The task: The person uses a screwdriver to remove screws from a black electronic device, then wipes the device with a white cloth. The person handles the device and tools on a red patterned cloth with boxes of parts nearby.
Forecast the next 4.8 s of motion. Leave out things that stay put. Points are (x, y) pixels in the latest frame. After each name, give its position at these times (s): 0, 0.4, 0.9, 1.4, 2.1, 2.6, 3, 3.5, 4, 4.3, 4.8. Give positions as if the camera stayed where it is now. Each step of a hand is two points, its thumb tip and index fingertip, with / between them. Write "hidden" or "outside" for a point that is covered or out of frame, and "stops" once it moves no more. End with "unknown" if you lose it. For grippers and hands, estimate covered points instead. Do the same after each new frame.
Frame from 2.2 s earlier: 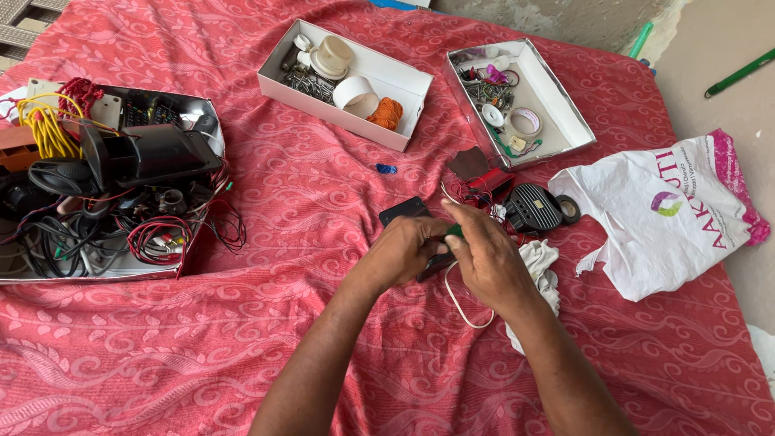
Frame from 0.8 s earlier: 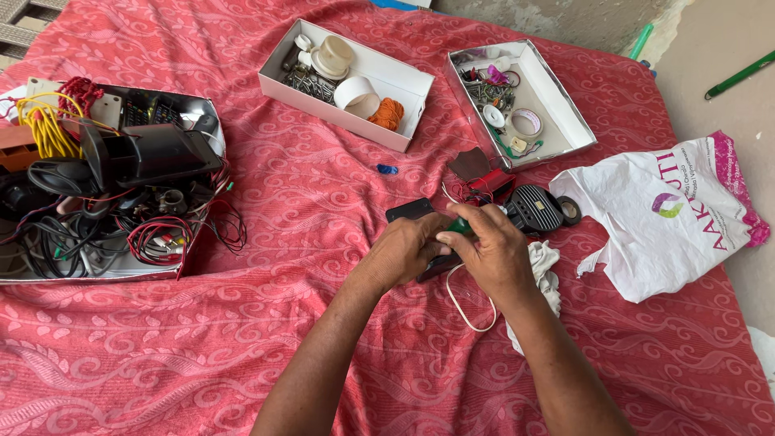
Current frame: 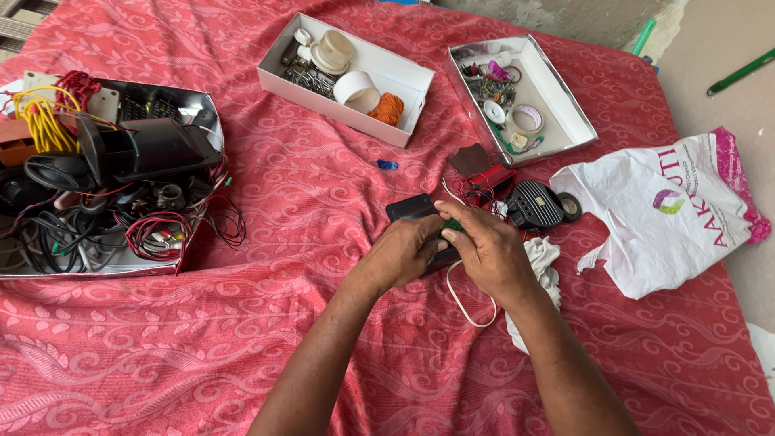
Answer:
left hand: (445, 246)/(449, 226) (445, 247)/(448, 209) (451, 253)/(454, 229) (447, 251)/(450, 220) (444, 255)/(449, 220) (444, 250)/(446, 227) (447, 260)/(445, 238) (441, 249)/(436, 239) (447, 252)/(442, 240) (445, 258)/(442, 243) (442, 254)/(446, 234)

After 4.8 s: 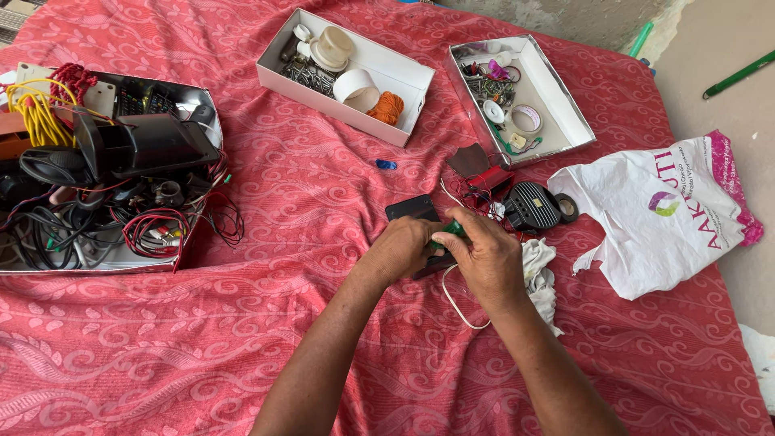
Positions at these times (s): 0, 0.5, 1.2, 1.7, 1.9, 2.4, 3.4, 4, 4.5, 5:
green-handled screwdriver: (449, 233) (453, 236) (470, 241) (480, 240) (493, 242) (668, 286) (481, 156) (426, 182) stops
black device with white cord: (420, 231) (429, 233) (431, 233) (437, 231) (440, 232) (409, 204) (336, 212) (340, 219) (356, 253) (365, 246)
white cloth: (535, 286) (535, 286) (535, 286) (535, 286) (535, 286) (535, 286) (535, 286) (538, 300) (361, 220) (400, 244)
left hand: (442, 252)/(446, 232) (396, 242)/(386, 235) (434, 227)/(396, 230) (443, 226)/(408, 230) (443, 227)/(412, 234) (399, 203)/(390, 195) (321, 217)/(349, 211) (318, 214)/(357, 209) (340, 225)/(382, 221) (348, 225)/(390, 225)
right hand: (440, 233)/(452, 210) (437, 243)/(452, 215) (456, 248)/(476, 221) (463, 241)/(491, 224) (485, 240)/(513, 222) (687, 272)/(730, 242) (497, 171)/(516, 170) (546, 304)/(554, 283) (387, 253)/(391, 217) (400, 271)/(417, 263)

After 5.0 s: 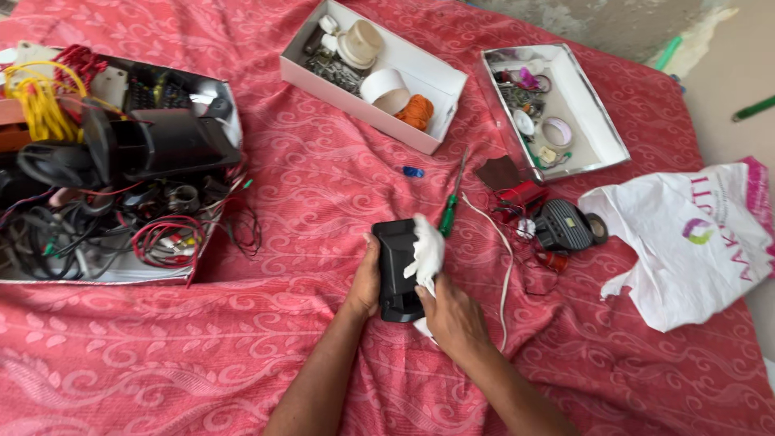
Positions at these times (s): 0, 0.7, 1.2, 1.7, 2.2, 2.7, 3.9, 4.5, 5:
black device with white cord: (401, 270) (407, 280) (403, 282) (412, 291) (455, 258) (450, 259) (448, 266) stops
white cloth: (427, 263) (409, 239) (408, 234) (416, 236) (501, 241) (512, 216) (463, 251) (469, 234) (474, 249)
left hand: (365, 236)/(406, 236) (379, 240)/(405, 238) (374, 234)/(411, 241) (382, 237)/(424, 252) (410, 247)/(408, 228) (441, 283)/(411, 222) (442, 290)/(417, 219) (442, 282)/(416, 217) (442, 292)/(412, 222)
right hand: (420, 287)/(435, 278) (422, 238)/(417, 224) (418, 245)/(414, 228) (420, 240)/(423, 231) (499, 240)/(505, 233) (490, 238)/(506, 224) (436, 260)/(439, 252) (456, 250)/(451, 241) (451, 256)/(443, 246)

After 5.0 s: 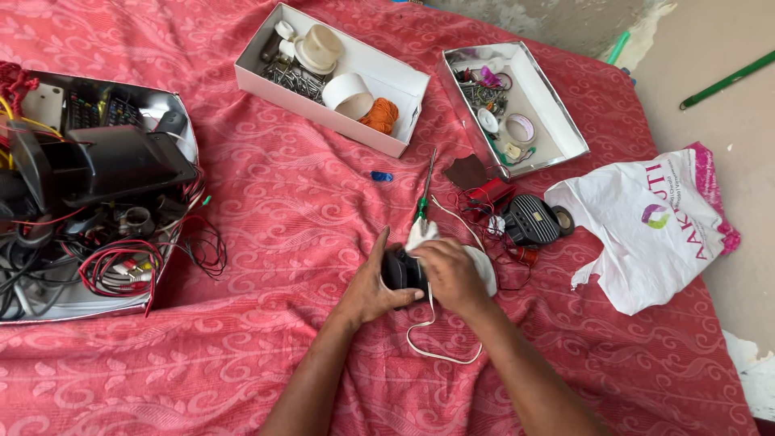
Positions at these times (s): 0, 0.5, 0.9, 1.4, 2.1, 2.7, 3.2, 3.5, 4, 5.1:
white cloth: (448, 253) (442, 245) (437, 255) (463, 245) (446, 254) (448, 261) (479, 291) (474, 276) (479, 300) (463, 261)
left hand: (418, 296)/(385, 227) (413, 283)/(385, 228) (414, 285)/(382, 227) (410, 268)/(392, 235) (406, 266)/(396, 244) (408, 263)/(395, 243) (409, 258)/(396, 244) (408, 257)/(396, 242) (407, 258)/(394, 243) (413, 265)/(400, 244)
right hand: (425, 259)/(417, 250) (438, 254)/(434, 250) (425, 271)/(411, 246) (462, 240)/(453, 223) (421, 254)/(414, 246) (425, 276)/(421, 254) (456, 310)/(460, 285) (474, 269)/(467, 249) (462, 313)/(463, 290) (416, 254)/(411, 245)

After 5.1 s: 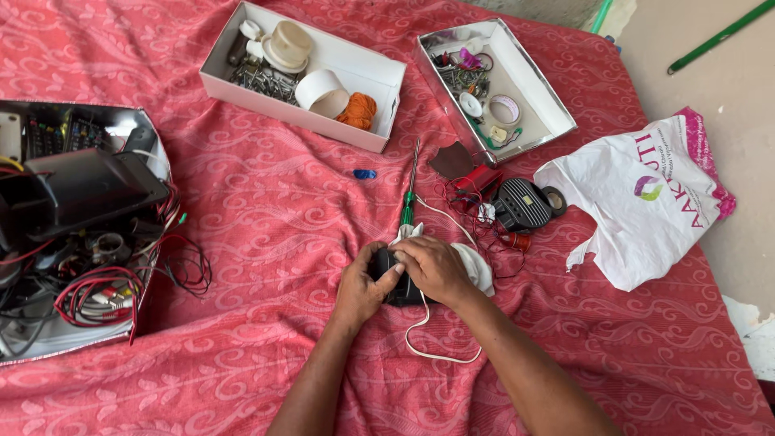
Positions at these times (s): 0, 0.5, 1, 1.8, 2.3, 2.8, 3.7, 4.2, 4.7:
black device with white cord: (413, 276) (414, 274) (408, 270) (413, 265) (419, 266) (415, 262) stops
white cloth: (452, 258) (448, 270) (440, 253) (456, 259) (468, 259) (441, 263) (447, 286) (454, 275) (453, 280)
left hand: (401, 267)/(387, 247) (396, 260)/(383, 244) (394, 257)/(381, 244) (410, 282)/(376, 232) (411, 276)/(375, 232) (413, 276)/(376, 237) (408, 267)/(373, 237) (407, 268)/(371, 238) (411, 276)/(373, 236)
right hand: (404, 255)/(399, 247) (421, 306)/(421, 273) (420, 253)/(418, 237) (422, 251)/(418, 232) (464, 267)/(455, 246) (418, 290)/(409, 273) (434, 304)/(431, 294) (451, 294)/(453, 280) (423, 307)/(416, 291)

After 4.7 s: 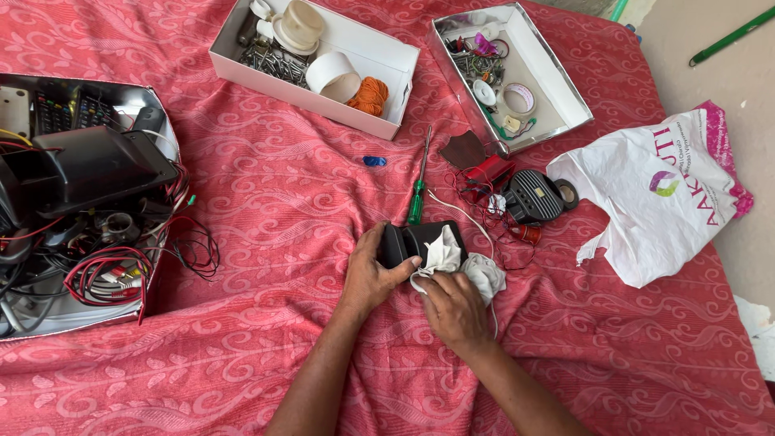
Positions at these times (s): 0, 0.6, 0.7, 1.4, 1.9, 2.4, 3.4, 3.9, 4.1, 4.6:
white cloth: (460, 268) (468, 273) (469, 270) (457, 255) (472, 262) (459, 239) (472, 253) (466, 262) (481, 264) (480, 235)
left hand: (418, 263)/(381, 221) (415, 256)/(379, 221) (415, 257)/(379, 221) (410, 257)/(379, 223) (412, 255)/(383, 224) (414, 260)/(383, 220) (407, 251)/(377, 221) (380, 231)/(385, 232) (370, 230)/(379, 233) (413, 284)/(400, 239)
right hand: (429, 293)/(422, 277) (427, 294)/(418, 278) (441, 286)/(433, 273) (417, 255)/(414, 229) (451, 266)/(456, 244) (424, 245)/(419, 222) (445, 258)/(449, 232) (452, 286)/(460, 249) (464, 270)/(468, 250) (454, 239)/(444, 217)

